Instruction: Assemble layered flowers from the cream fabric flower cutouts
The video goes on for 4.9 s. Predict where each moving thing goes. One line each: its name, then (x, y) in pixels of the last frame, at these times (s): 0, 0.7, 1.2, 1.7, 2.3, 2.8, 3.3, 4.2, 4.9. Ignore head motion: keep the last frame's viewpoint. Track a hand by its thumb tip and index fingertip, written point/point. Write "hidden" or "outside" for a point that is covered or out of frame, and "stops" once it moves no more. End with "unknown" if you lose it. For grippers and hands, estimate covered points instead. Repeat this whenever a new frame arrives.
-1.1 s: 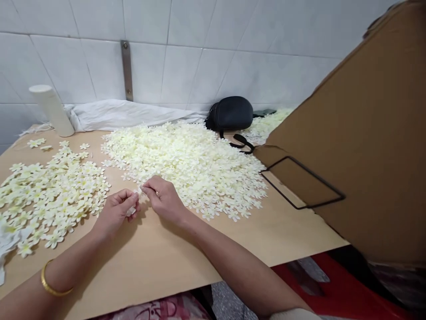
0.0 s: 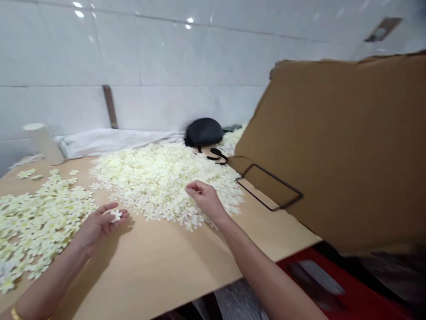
layered cream fabric flower: (116, 214) (119, 223) (118, 213) (120, 213) (121, 212) (120, 215) (121, 215) (116, 206) (119, 212)
left hand: (112, 215)/(111, 204) (117, 226)/(114, 211) (117, 216)/(112, 208) (121, 213)/(115, 209) (119, 214)/(116, 209) (119, 210)/(120, 215) (118, 212)/(118, 213) (117, 205)/(112, 204) (122, 213)/(117, 213)
right hand: (182, 184)/(182, 187) (113, 221)/(112, 223) (117, 215)/(119, 211) (119, 209)/(120, 215) (120, 204)/(122, 212) (115, 205)/(122, 213) (124, 199)/(126, 206) (117, 194)/(116, 198) (111, 208)/(122, 212)

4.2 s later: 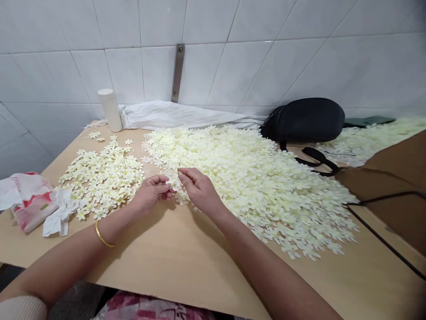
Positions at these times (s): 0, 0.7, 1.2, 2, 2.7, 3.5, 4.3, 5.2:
layered cream fabric flower: (171, 185) (173, 192) (174, 191) (171, 206) (171, 206) (171, 206) (173, 193) (169, 195)
left hand: (176, 185)/(169, 182) (180, 195)/(173, 193) (173, 193)/(169, 193) (171, 190)/(169, 194) (168, 190)/(168, 191) (164, 185)/(163, 189) (173, 193)/(168, 197) (171, 183)/(164, 200)
right hand: (178, 174)/(175, 177) (169, 186)/(178, 194) (174, 177)/(182, 192) (169, 186)/(172, 201) (182, 178)/(182, 185) (186, 183)/(184, 188) (170, 199)/(169, 187) (170, 187)/(174, 192)

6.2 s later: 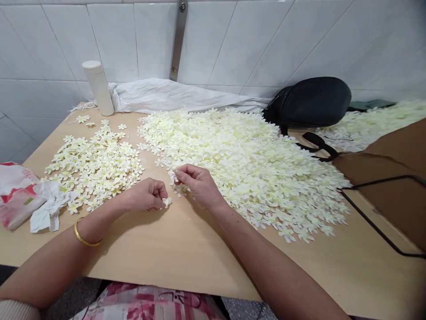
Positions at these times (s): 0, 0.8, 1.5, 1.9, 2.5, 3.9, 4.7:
cream fabric flower cutout: (174, 176) (169, 181) (167, 179) (166, 184) (165, 188) (159, 183) hidden
left hand: (167, 210)/(165, 201) (168, 178)/(164, 185) (169, 179)/(164, 184) (171, 179)/(168, 176) (170, 182)/(165, 181) (164, 176)/(160, 174) (163, 172)/(159, 169)
right hand: (173, 171)/(176, 178) (170, 173)/(177, 185) (170, 173)/(174, 185) (165, 182)/(173, 190) (164, 182)/(178, 189) (174, 175)/(171, 179) (196, 153)/(195, 162)

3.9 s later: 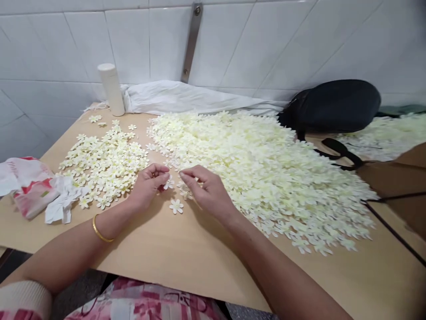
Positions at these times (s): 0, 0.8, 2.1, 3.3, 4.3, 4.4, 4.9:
layered cream fabric flower: (176, 206) (176, 206) (176, 206) (172, 177) (179, 181) (179, 180) (176, 183)
left hand: (173, 175)/(169, 173) (173, 171)/(169, 169) (170, 173)/(168, 179) (175, 175)/(169, 180) (179, 178)/(178, 186) (180, 182)/(179, 183) (179, 180)/(173, 186)
right hand: (183, 175)/(180, 179) (207, 154)/(206, 163) (194, 178)/(189, 181) (177, 187)/(173, 180) (177, 182)/(177, 186) (179, 181)/(179, 185) (175, 185)/(182, 191)

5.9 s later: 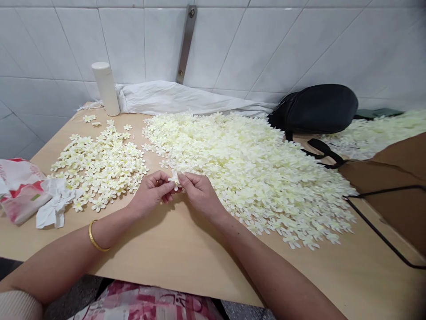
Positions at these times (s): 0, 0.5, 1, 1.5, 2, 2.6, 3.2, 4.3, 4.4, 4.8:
layered cream fabric flower: (175, 180) (167, 184) (168, 189) (171, 185) (172, 185) (176, 184) (175, 184) (175, 184) (173, 184) (170, 180)
left hand: (180, 184)/(173, 188) (172, 180)/(171, 179) (177, 182)/(172, 184) (171, 184)/(170, 178) (176, 187)/(172, 177) (183, 186)/(175, 189) (179, 186)/(171, 192) (172, 183)/(166, 183) (169, 183)/(165, 179) (178, 182)/(172, 188)
right hand: (175, 173)/(181, 192) (175, 177)/(180, 183) (178, 175)/(180, 189) (197, 167)/(196, 172) (170, 184)/(169, 193) (178, 176)/(184, 188) (172, 181)/(179, 188) (185, 164)/(185, 182) (184, 164)/(183, 180) (174, 174)/(180, 194)

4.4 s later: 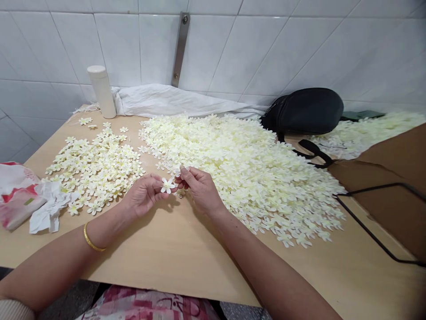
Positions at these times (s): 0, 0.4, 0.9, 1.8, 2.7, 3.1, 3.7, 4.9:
left hand: (165, 185)/(160, 181) (173, 184)/(168, 190) (174, 186)/(168, 190) (172, 185)/(167, 189) (171, 184)/(163, 188) (172, 183)/(163, 187) (171, 186)/(167, 190) (176, 183)/(169, 191)
right hand: (180, 166)/(179, 182) (169, 176)/(175, 196) (170, 177)/(177, 188) (169, 177)/(175, 193) (179, 177)/(179, 185) (201, 166)/(200, 172) (181, 175)/(180, 182) (182, 180)/(180, 186)

